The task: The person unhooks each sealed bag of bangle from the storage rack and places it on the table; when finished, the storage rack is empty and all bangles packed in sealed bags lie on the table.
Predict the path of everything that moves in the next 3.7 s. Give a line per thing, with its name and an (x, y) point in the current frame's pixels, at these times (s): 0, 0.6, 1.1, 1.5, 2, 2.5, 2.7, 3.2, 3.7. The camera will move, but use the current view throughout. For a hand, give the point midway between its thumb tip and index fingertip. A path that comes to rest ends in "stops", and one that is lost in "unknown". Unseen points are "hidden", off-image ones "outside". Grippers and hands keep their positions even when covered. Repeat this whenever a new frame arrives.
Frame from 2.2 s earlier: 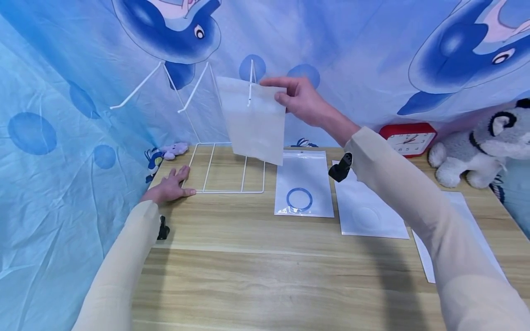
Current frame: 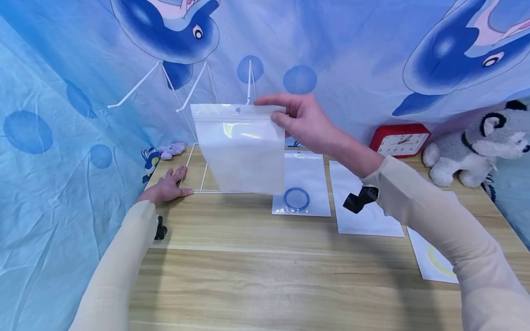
white sealed bag with pale bangle: (244, 151) (242, 168) (233, 204) (230, 236) (233, 234) (233, 239) (233, 239) (234, 240) hidden
right hand: (259, 108) (258, 131) (247, 173) (243, 193) (246, 189) (244, 194) (245, 194) (248, 192) unknown

